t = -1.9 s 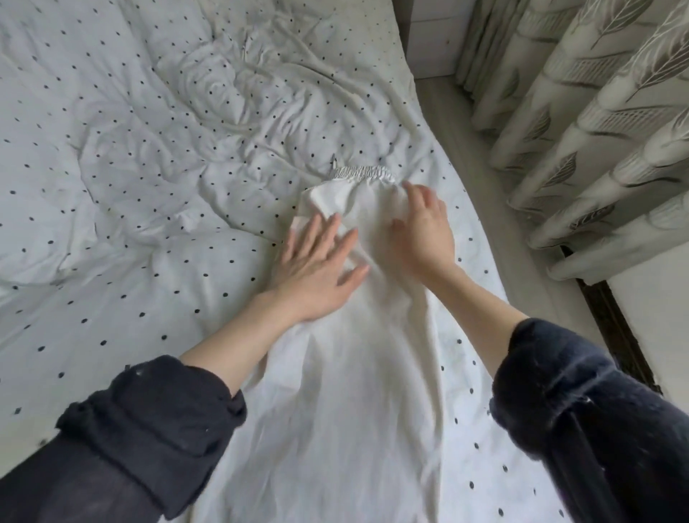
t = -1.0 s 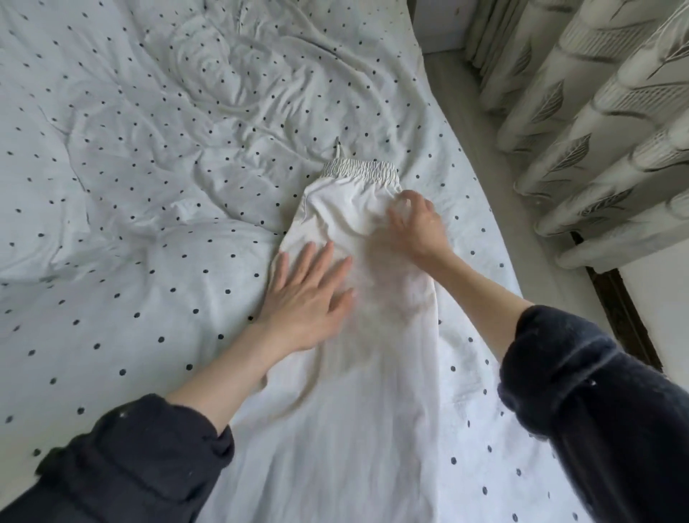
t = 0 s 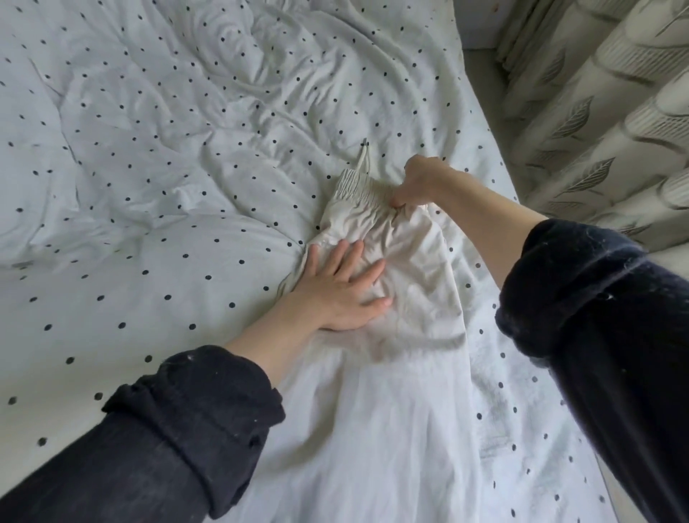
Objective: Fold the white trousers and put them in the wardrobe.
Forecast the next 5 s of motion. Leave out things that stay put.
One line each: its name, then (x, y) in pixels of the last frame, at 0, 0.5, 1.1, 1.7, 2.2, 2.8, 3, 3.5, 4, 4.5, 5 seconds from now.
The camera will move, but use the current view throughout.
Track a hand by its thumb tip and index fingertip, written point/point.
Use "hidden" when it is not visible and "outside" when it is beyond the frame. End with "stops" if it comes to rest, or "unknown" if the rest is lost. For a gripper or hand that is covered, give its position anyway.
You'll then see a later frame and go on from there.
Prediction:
white trousers: (371, 372) (350, 448) outside outside (414, 497) outside outside outside (480, 439) outside outside
left hand: (389, 298)/(384, 257) (336, 266)/(356, 165) outside outside/(368, 463) (407, 416)/(439, 335) outside/(187, 468) outside outside/(331, 521) (451, 454)/(450, 373) outside outside
right hand: (398, 195)/(411, 192) (407, 255)/(402, 230) outside (392, 348)/(406, 316) (525, 183)/(553, 203) outside outside (387, 346)/(405, 340) (599, 262)/(607, 272) outside (386, 481)/(403, 468)

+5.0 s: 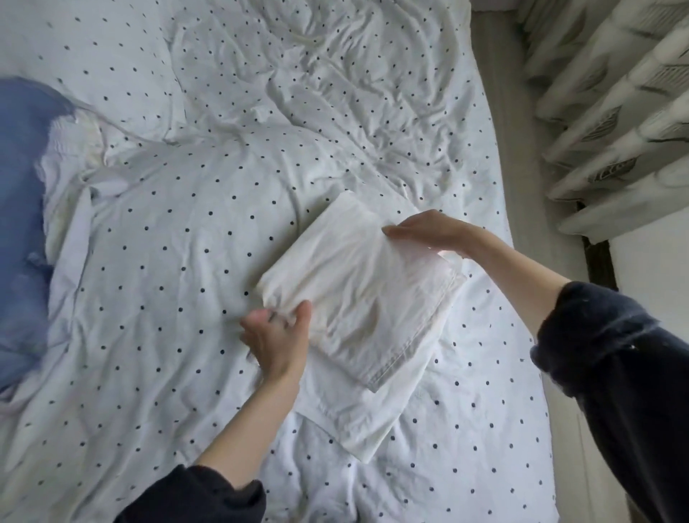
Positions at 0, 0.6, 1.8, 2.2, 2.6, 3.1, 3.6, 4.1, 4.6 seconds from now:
white trousers: (357, 307) (367, 300) (323, 337) (329, 344) (319, 342) (318, 338) (402, 325) outside hidden
left hand: (304, 304)/(283, 314) (325, 295)/(330, 307) (250, 344)/(246, 348) (282, 305)/(256, 270) (294, 306)/(287, 289) (292, 286)/(297, 271) (373, 257)/(374, 234) unknown
right hand: (383, 229)/(393, 245) (377, 234)/(405, 238) (384, 330)/(399, 304) (392, 379)/(412, 349) (388, 364)/(381, 382) (374, 366)/(382, 377) (482, 388)/(481, 399) unknown

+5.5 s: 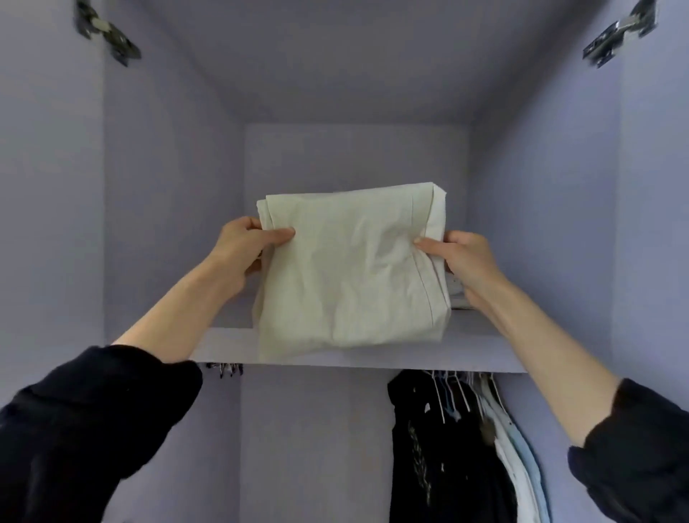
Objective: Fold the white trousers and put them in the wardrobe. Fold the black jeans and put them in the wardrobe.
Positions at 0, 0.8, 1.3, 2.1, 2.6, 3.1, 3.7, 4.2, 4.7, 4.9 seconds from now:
white trousers: (351, 270) (357, 297) (372, 284) (342, 289) hidden hidden hidden hidden hidden hidden
left hand: (295, 232)/(277, 231) (350, 300)/(346, 286) (366, 299)/(368, 286) (451, 341)/(466, 327) unknown
right hand: (412, 243)/(416, 247) (375, 286)/(384, 299) (409, 293)/(411, 288) (518, 358)/(518, 343) unknown

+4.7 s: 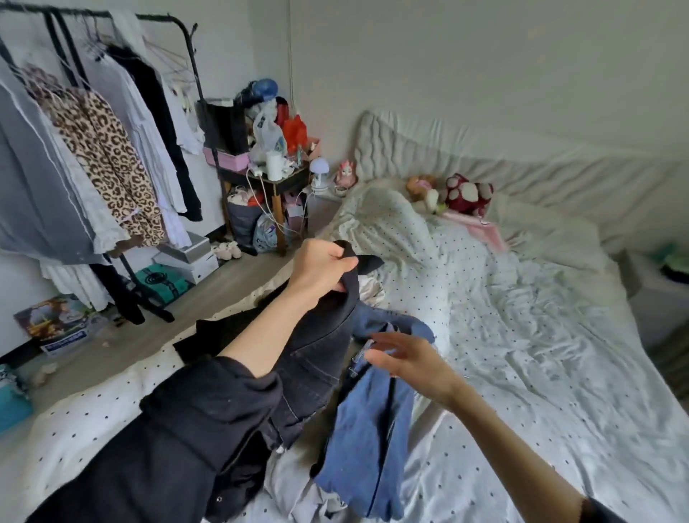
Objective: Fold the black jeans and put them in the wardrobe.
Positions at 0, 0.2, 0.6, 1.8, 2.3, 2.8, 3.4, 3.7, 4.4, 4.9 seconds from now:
black jeans: (314, 350) (395, 344) (429, 387) (398, 369) (548, 457) outside outside outside outside (572, 518)
left hand: (354, 263)/(349, 262) (464, 253)/(436, 242) (511, 344)/(502, 310) (453, 448)/(451, 450) outside outside outside outside outside outside
right hand: (363, 351)/(366, 336) (426, 346)/(432, 336) (549, 380)/(553, 392) (528, 468)/(528, 462) outside outside outside outside outside outside

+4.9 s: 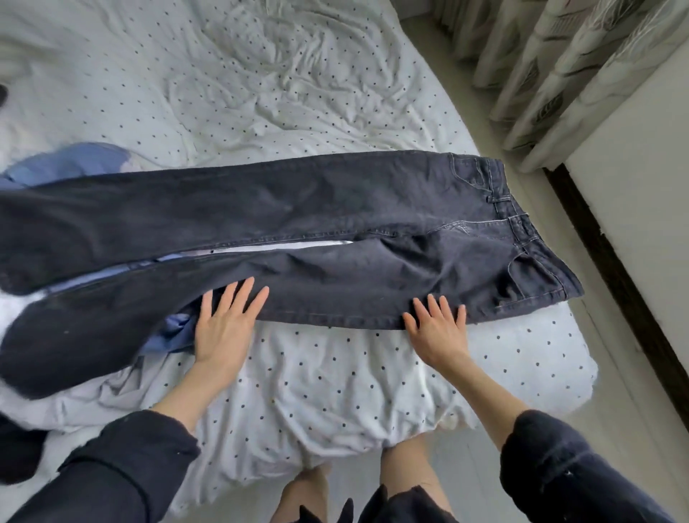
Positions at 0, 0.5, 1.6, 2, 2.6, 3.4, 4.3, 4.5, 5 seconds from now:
black jeans: (291, 232) (232, 245) (208, 236) (195, 226) (197, 229) (211, 233) (295, 267) stops
left hand: (234, 322)/(259, 282) (169, 346)/(179, 330) (62, 310)/(64, 286) (25, 272)/(26, 276) (14, 298)/(19, 289) outside (40, 345)/(30, 331) (134, 348)/(140, 333) (315, 364)/(346, 321)
right hand: (406, 313)/(415, 296) (263, 321)/(239, 295) (138, 295)/(142, 260) (73, 261)/(71, 226) (57, 261)/(60, 230) (15, 247)/(16, 221) (179, 353)/(177, 316) (267, 351)/(262, 315) (460, 338)/(446, 293)

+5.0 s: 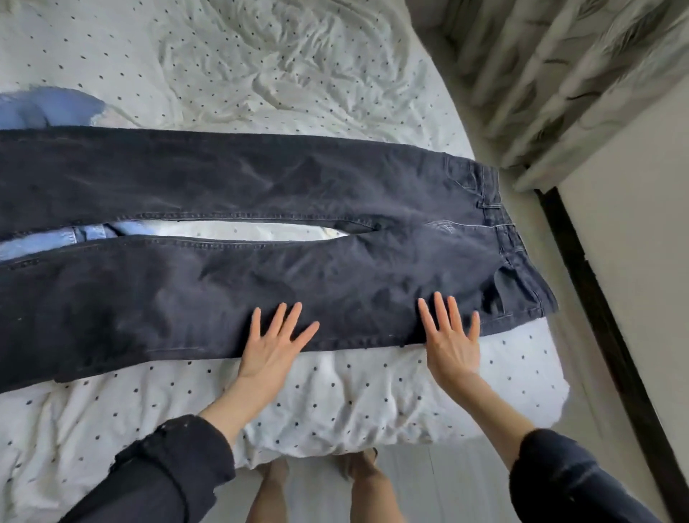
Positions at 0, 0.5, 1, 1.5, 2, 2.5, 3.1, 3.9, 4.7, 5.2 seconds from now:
black jeans: (269, 248) (277, 210) (300, 226) (313, 223) (286, 213) (270, 197) (238, 172) (220, 202) (210, 192) (219, 189)
left hand: (274, 353)/(314, 311) (250, 212)/(253, 213) (270, 147)/(265, 149) (263, 133)/(259, 140) (168, 158)/(158, 131) (138, 281)/(123, 269) outside outside outside outside
right hand: (431, 342)/(422, 292) (475, 234)/(476, 240) (419, 129)/(420, 124) (407, 141)/(409, 141) (313, 180)/(321, 156) (131, 212)/(161, 239) (44, 140)/(37, 102) outside/(16, 181) (7, 218)/(4, 187) (25, 232)/(26, 207)

